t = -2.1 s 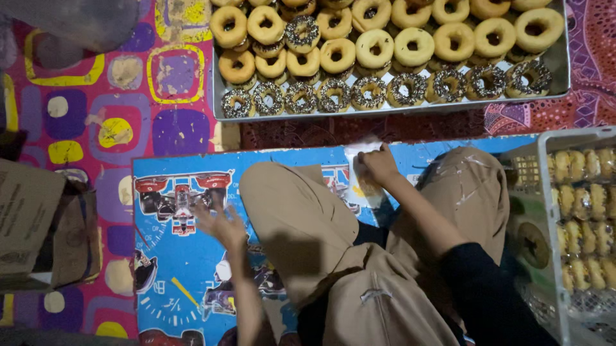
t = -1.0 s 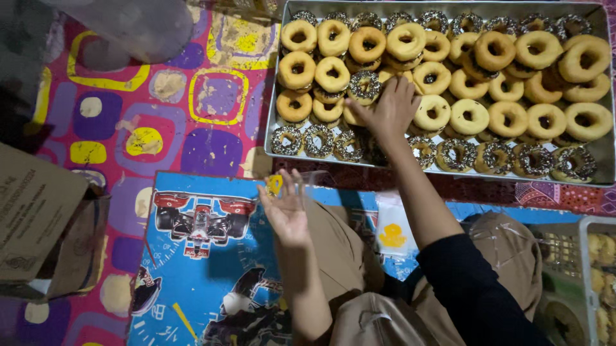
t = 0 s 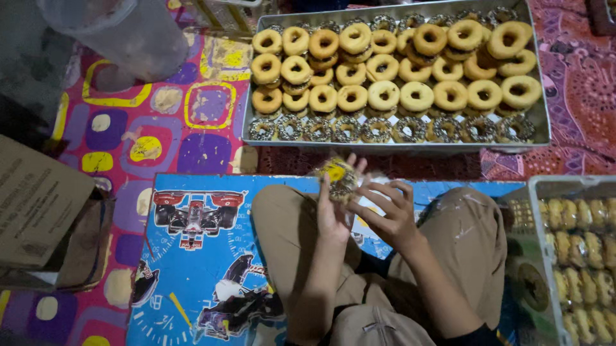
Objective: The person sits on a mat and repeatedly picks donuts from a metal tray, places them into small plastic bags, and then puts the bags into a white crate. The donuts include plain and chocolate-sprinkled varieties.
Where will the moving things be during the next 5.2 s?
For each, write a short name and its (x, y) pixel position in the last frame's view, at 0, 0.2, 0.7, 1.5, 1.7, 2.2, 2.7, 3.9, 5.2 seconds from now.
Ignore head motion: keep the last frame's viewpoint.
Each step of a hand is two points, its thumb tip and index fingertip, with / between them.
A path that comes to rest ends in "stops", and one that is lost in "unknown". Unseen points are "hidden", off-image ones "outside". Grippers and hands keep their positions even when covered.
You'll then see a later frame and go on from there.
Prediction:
chocolate-sprinkled donut: (338, 180) (375, 243) (379, 239) (327, 227) (319, 228) (297, 218) (327, 173) (331, 184) (331, 184)
chocolate-sprinkled donut: (295, 69) (295, 69) (295, 69) (295, 69) (295, 69) (295, 69) (295, 69) (295, 69) (320, 88)
clear plastic bag with yellow logo: (337, 176) (373, 233) (379, 231) (326, 221) (319, 222) (297, 218) (327, 173) (331, 184) (331, 184)
clear plastic bag with yellow logo: hidden hidden hidden hidden hidden (371, 202) (365, 201) (371, 204) (280, 158)
left hand: (323, 174)/(337, 159) (343, 198)/(354, 189) (367, 227)/(368, 227) (307, 203)/(310, 203) (302, 197)/(303, 202) (281, 219)/(279, 223) (338, 175)/(318, 171) (384, 205)/(377, 190) (256, 166)/(274, 153)
right hand: (357, 206)/(356, 200) (365, 214)/(363, 205) (380, 229)/(378, 214) (330, 206)/(325, 195) (327, 199)/(326, 204) (327, 225)/(323, 226) (368, 197)/(367, 194) (391, 224)/(384, 219) (320, 93)/(336, 61)

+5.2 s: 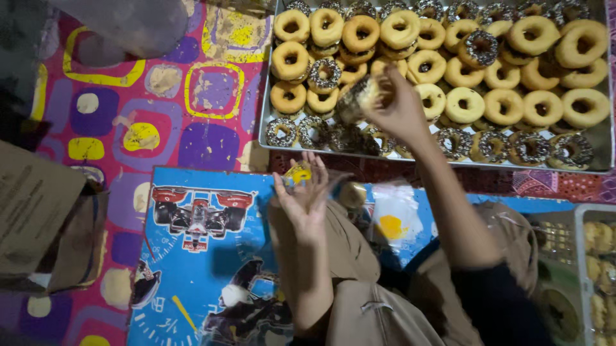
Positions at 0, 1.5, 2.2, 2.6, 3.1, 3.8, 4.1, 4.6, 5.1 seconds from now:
chocolate-sprinkled donut: (358, 99) (429, 297) (366, 216) (351, 262) (333, 248) (328, 218) (351, 195) stops
clear plastic bag with yellow logo: (303, 177) (439, 300) (374, 230) (354, 260) (335, 246) (329, 221) (352, 195) stops
clear plastic bag with yellow logo: hidden hidden hidden hidden hidden (399, 218) (385, 219) (400, 222) (280, 197)
left hand: (272, 180)/(292, 165) (429, 271)/(427, 263) (388, 270)/(340, 234) (340, 229)/(343, 227) (319, 221)/(316, 220) (322, 221)/(314, 221) (344, 193)/(337, 181) (423, 237)/(432, 227) (262, 189)/(272, 182)
right hand: (360, 107)/(382, 67) (450, 287)/(449, 274) (375, 251)/(387, 205) (363, 241)/(355, 233) (357, 227)/(349, 228) (374, 225)/(370, 225) (387, 211)/(386, 202) (410, 240)/(403, 223) (324, 131)/(349, 117)

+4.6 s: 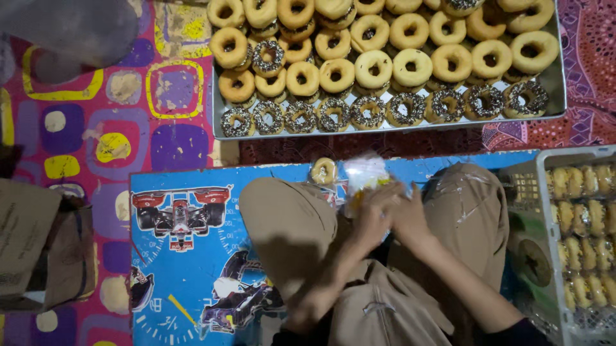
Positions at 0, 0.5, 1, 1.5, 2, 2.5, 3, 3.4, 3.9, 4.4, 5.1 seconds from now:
chocolate-sprinkled donut: (268, 57) (268, 57) (293, 107) (317, 179) (378, 254) (393, 277) (340, 228) (355, 206) (324, 230) (314, 212) (336, 169)
clear plastic bag with yellow logo: (371, 190) (253, 180) (257, 173) (316, 179) (371, 242) (389, 267) (337, 222) (353, 206) (324, 223) (315, 213) (337, 169)
left hand: (393, 203)/(401, 192) (237, 175)/(246, 168) (235, 174)/(250, 157) (304, 181)/(314, 153) (339, 204)/(348, 194) (381, 240)/(382, 231) (328, 210)/(336, 199) (352, 246)/(313, 214) (302, 197)/(308, 193) (298, 219)/(282, 210) (324, 158)/(331, 166)
right hand: (385, 207)/(377, 193) (279, 110)/(305, 93) (300, 130)/(312, 94) (332, 209)/(338, 170) (369, 224)/(368, 214) (391, 250)/(378, 229) (452, 180)/(452, 174) (336, 215)/(351, 173) (339, 190)/(335, 192) (332, 222)/(333, 227) (329, 175)/(345, 162)

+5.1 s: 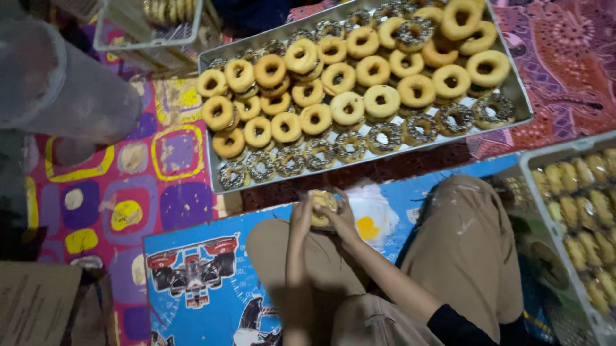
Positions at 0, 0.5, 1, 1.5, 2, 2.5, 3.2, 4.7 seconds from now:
chocolate-sprinkled donut: (321, 217) (476, 215) hidden hidden hidden (570, 321) (570, 321) hidden
chocolate-sprinkled donut: (321, 210) (504, 234) (542, 272) (572, 302) (596, 327) (576, 329) (603, 331) hidden
chocolate-sprinkled donut: (322, 202) (500, 247) (536, 285) (566, 315) (589, 340) (566, 336) (606, 340) hidden
clear plastic bag with yellow logo: (321, 217) (476, 215) hidden hidden hidden (570, 321) (570, 321) hidden
clear plastic bag with yellow logo: (321, 210) (504, 234) (542, 272) (572, 302) (596, 327) (576, 329) (603, 331) hidden
clear plastic bag with yellow logo: (322, 202) (500, 247) (536, 285) (566, 315) (589, 340) (566, 336) (606, 340) hidden
clear plastic bag with yellow logo: (369, 219) (369, 219) (369, 219) (369, 219) (369, 219) (369, 219) (369, 219) (289, 209)
left hand: (309, 194)/(319, 199) (384, 244)/(405, 219) (350, 209)/(369, 210) (336, 208)/(356, 209) (332, 210)/(353, 212) (335, 209)/(355, 211) (302, 231)/(300, 226) (268, 204)/(274, 200)
right hand: (317, 209)/(331, 193) (475, 252)/(497, 214) (613, 332)/outside outside (576, 330)/(609, 314) outside (399, 226)/(393, 215) (326, 159)/(338, 154)

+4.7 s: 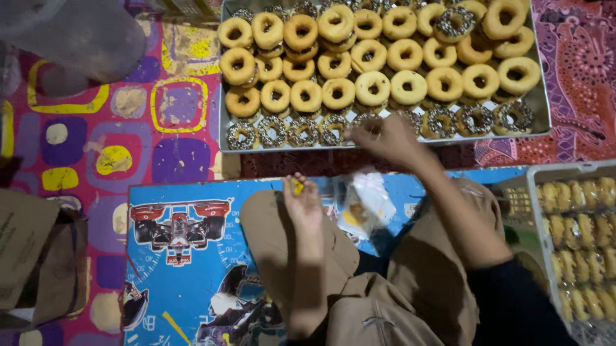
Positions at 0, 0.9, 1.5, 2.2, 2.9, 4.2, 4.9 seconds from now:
pale donut with chocolate sprinkles: (372, 87) (350, 212) (339, 220) (371, 255) (368, 266) (288, 210) (336, 178)
clear plastic bag with yellow logo: (299, 187) (322, 186) (318, 196) (361, 237) (362, 245) (289, 211) (335, 178)
left hand: (283, 178)/(290, 176) (297, 189)/(312, 177) (321, 231)/(318, 179) (352, 230)/(366, 219) (361, 248)/(360, 245) (274, 220)/(272, 220) (338, 183)/(331, 172)
right hand: (357, 140)/(367, 138) (358, 230)/(368, 207) (354, 235)/(351, 210) (367, 240)/(364, 229) (379, 247)/(375, 236) (313, 212)/(309, 216) (367, 202)/(368, 197)

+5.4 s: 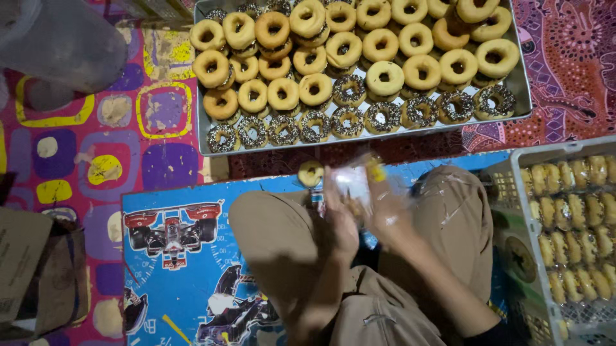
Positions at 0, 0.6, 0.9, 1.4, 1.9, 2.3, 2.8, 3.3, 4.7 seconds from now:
pale donut with chocolate sprinkles: (385, 78) (370, 84) (329, 205) (306, 224) (273, 227) (327, 229) (352, 275) (323, 249) (322, 264)
clear plastic bag with yellow logo: (371, 178) (284, 185) (293, 186) (275, 212) (259, 252) (323, 238) (351, 278) (322, 253) (322, 265)
left hand: (352, 206)/(341, 182) (265, 184)/(273, 174) (272, 182)/(280, 171) (263, 197)/(258, 175) (272, 244)/(283, 193) (290, 202)/(303, 192) (340, 244)/(346, 242) (308, 235)/(321, 218) (310, 268)/(318, 240)
right hand: (355, 215)/(359, 178) (362, 98)/(382, 68) (339, 222)/(350, 197) (327, 236)/(326, 210) (310, 245)/(318, 224) (334, 238)/(326, 231) (349, 255)/(332, 241) (381, 206)/(377, 191) (369, 200)/(367, 189)

